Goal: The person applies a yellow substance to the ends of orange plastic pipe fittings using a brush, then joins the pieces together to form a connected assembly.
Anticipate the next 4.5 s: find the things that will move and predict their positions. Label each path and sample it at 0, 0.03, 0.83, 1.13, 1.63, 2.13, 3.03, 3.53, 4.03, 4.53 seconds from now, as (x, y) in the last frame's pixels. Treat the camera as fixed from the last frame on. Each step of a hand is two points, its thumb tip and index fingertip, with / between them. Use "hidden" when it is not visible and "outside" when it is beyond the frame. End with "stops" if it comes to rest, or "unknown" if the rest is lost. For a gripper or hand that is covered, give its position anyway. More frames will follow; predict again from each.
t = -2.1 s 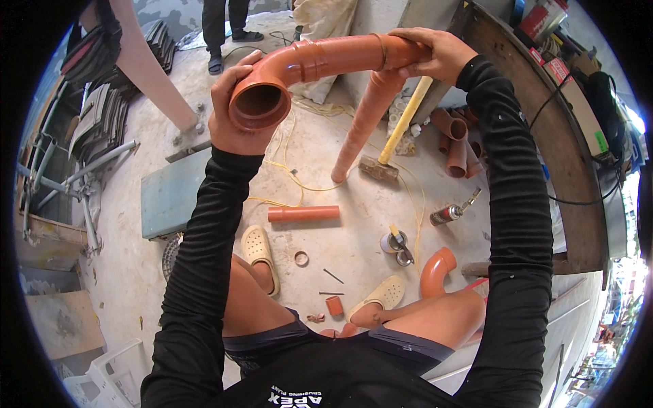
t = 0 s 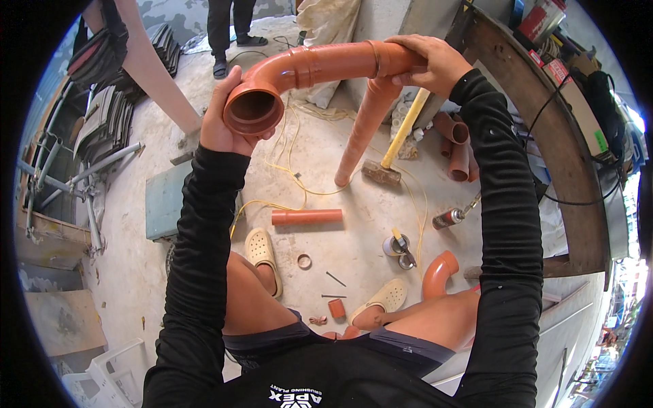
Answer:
orange elbow fitting with short pipe: (296, 67) (296, 67) (288, 60) (314, 65) (380, 94) (364, 95) (346, 90) (352, 89) (353, 82) (359, 89)
long orange pipe with tee fitting: (375, 106) (376, 106) (372, 91) (369, 89) (351, 72) (339, 85) (352, 27) (346, 29) (344, 28) (352, 31)
left hand: (224, 71)/(269, 74) (225, 69)/(269, 72) (225, 65)/(259, 69) (260, 78)/(286, 80) (400, 130)/(362, 142) (378, 113)/(389, 123) (391, 110)/(377, 113) (406, 117)/(384, 115) (405, 100)/(386, 103) (406, 109)/(386, 112)
right hand: (400, 77)/(389, 41) (401, 77)/(389, 40) (358, 113)/(395, 90) (346, 94)/(379, 78) unknown

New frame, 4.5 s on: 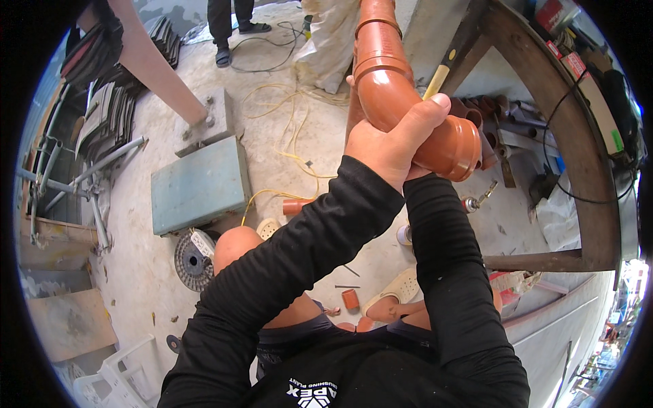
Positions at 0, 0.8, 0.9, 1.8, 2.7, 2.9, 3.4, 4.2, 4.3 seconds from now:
long orange pipe with tee fitting: (375, 14) (384, 12) (384, 14) (388, 16) outside outside stops
left hand: (441, 105)/(411, 104) (446, 105)/(420, 105) (446, 104)/(422, 105) (451, 104)/(424, 106) (436, 95)/(423, 103) (428, 87)/(417, 100) (424, 88)/(422, 104) (429, 93)/(416, 108) (428, 93)/(417, 107)

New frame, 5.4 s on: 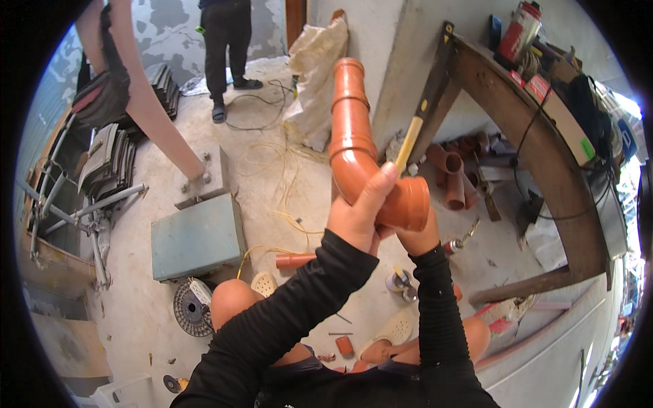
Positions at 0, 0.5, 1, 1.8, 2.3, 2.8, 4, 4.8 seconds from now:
orange elbow fitting with short pipe: (353, 158) (358, 158) (357, 158) (362, 179) (369, 197) (338, 200) (310, 311) (349, 318)
long orange pipe with tee fitting: (349, 82) (356, 86) (355, 88) (374, 120) (401, 116) (416, 149) (417, 242) (406, 233)
left hand: (388, 171)/(381, 173) (390, 168)/(384, 175) (391, 166)/(387, 174) (386, 184)/(383, 185) (390, 235)/(388, 225) (336, 230)/(340, 223) (308, 324)/(295, 310) (412, 248)/(408, 206)
right hand: (386, 212)/(391, 194) (390, 226)/(393, 215) (432, 223)/(436, 191) (394, 238)/(398, 229) (360, 167)/(373, 153) (389, 152)/(409, 146) (396, 256)/(409, 232) (385, 262)/(401, 224)

